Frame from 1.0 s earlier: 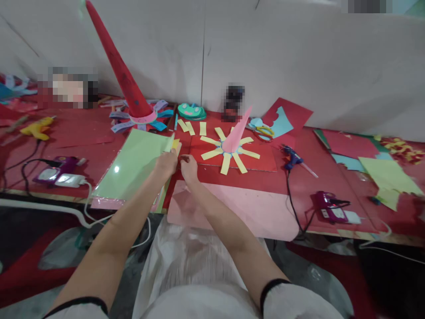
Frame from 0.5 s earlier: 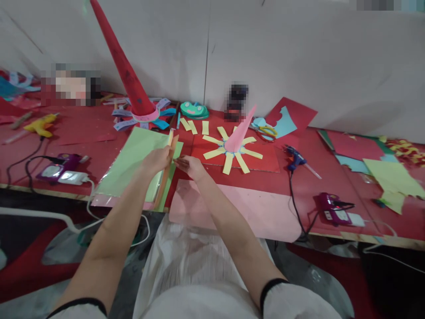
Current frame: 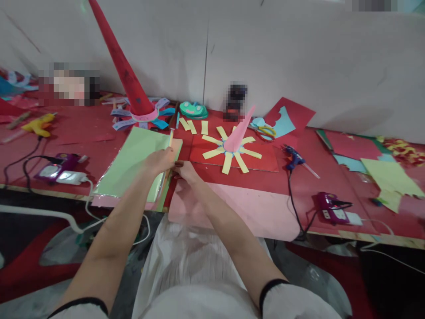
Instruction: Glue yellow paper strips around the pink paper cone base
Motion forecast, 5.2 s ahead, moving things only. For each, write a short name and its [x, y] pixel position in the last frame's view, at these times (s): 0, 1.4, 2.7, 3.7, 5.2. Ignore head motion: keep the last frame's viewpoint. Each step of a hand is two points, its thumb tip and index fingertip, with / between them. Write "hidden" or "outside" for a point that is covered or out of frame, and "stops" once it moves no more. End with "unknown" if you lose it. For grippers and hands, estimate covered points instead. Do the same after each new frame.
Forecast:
light green paper sheet: hidden [177, 151] [174, 163] [185, 168] [226, 188]
left hand: [172, 163]/[172, 151] [174, 160]/[171, 150] [170, 159]/[171, 149] [171, 156]/[174, 147] [208, 168]/[210, 162]
right hand: [172, 168]/[170, 166] [172, 165]/[172, 171] [172, 164]/[171, 168] [199, 163]/[198, 166] [258, 177]/[255, 177]

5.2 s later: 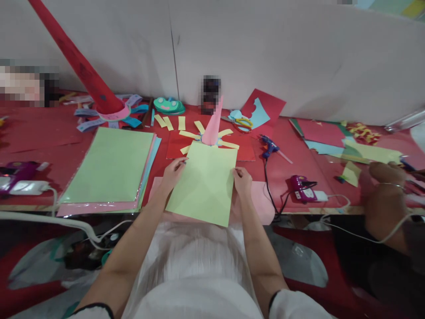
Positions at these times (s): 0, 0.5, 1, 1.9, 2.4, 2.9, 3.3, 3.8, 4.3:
light green paper sheet: [205, 183] [206, 186] [205, 181] [215, 166] [220, 96] [219, 99] [219, 98] [214, 101] [212, 101]
left hand: [185, 165]/[187, 159] [185, 165]/[184, 156] [184, 149]/[195, 146] [188, 139]/[189, 138] [189, 130]/[189, 131] [203, 133]/[187, 120] [211, 140]/[192, 121] [211, 142]/[196, 122] [208, 145]/[197, 120]
right hand: [235, 169]/[233, 169] [235, 157]/[233, 159] [232, 151]/[230, 146] [229, 156]/[224, 149] [225, 137]/[225, 136] [219, 140]/[218, 139] [214, 139]/[213, 140] [212, 140]/[209, 137] [209, 143]/[204, 143]

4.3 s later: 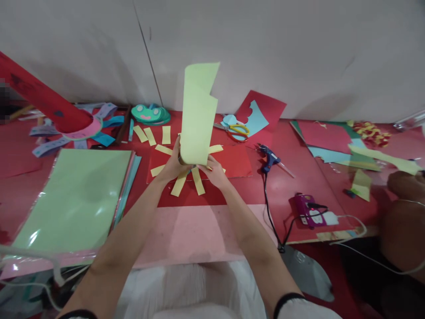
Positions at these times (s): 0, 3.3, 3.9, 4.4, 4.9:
light green paper sheet: [199, 113] [195, 105] [203, 107] [202, 106] [206, 105]
pink paper cone with yellow strips: [193, 170] [193, 150] [200, 173] stops
right hand: [197, 164]/[192, 163] [205, 154]/[205, 158] [205, 159]/[204, 158] [207, 165]/[202, 161] [211, 165]/[203, 162]

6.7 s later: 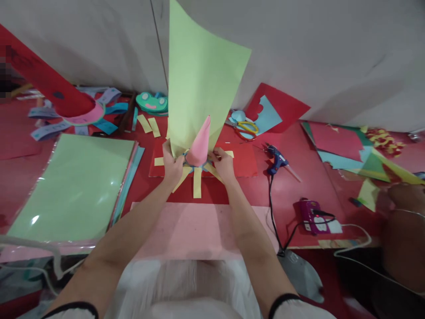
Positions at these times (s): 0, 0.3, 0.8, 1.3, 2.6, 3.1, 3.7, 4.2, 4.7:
light green paper sheet: [199, 87] [183, 83] [159, 98] hidden [139, 113] [188, 149] [207, 172] [209, 174] [209, 176]
left hand: [185, 150]/[176, 136] [173, 142]/[175, 142] [168, 140]/[166, 133] unknown
right hand: [211, 152]/[210, 153] [213, 149]/[212, 145] [199, 158]/[206, 143] [201, 157]/[210, 140] [215, 178]/[220, 159] [220, 182]/[218, 174] [238, 178]/[238, 177] [244, 177]/[241, 174] [247, 177]/[255, 161]

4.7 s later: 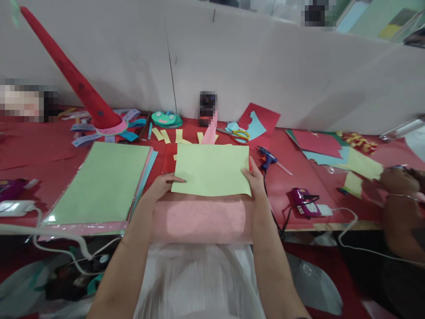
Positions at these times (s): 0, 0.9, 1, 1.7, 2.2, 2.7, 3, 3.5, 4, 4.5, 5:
light green paper sheet: [212, 169] [213, 169] [212, 167] [211, 158] [211, 155] [233, 160] [231, 156] [225, 154] [225, 154] [233, 155] [229, 155]
left hand: [178, 185]/[184, 181] [182, 182]/[183, 182] [179, 177]/[181, 175] [176, 170]/[170, 162] [177, 169]/[174, 168] [193, 174]/[191, 172] [192, 174]/[189, 181] [192, 174]/[189, 178] [193, 174]/[190, 176] stops
right hand: [243, 169]/[250, 158] [243, 168]/[241, 165] [242, 169]/[240, 164] [244, 167]/[254, 155] [226, 177]/[224, 171] [193, 173]/[192, 178] [194, 173]/[197, 177] [195, 174]/[197, 173] [196, 174]/[198, 172] [197, 173]/[201, 175] [197, 173]/[200, 176]

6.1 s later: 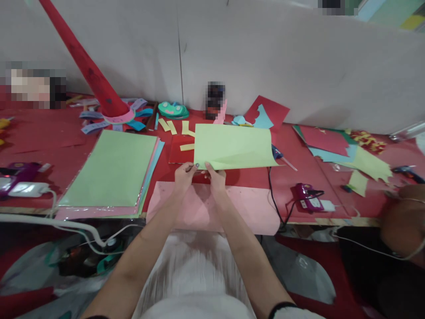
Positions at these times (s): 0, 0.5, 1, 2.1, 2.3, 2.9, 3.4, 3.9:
light green paper sheet: [234, 146] [234, 147] [228, 143] [224, 138] [226, 139] [223, 140] stops
left hand: [200, 164]/[197, 168] [197, 165]/[197, 166] [196, 162]/[194, 165] [193, 161]/[192, 164] [192, 160]/[191, 163] [195, 160]/[194, 161] [190, 157]/[191, 160] [196, 160]/[194, 160]
right hand: [206, 162]/[207, 165] [199, 166]/[198, 166] [209, 161]/[209, 163] [232, 154]/[234, 156] [230, 157]/[231, 159] [228, 158]/[229, 161] [226, 159]/[227, 161] [230, 157]/[231, 162]

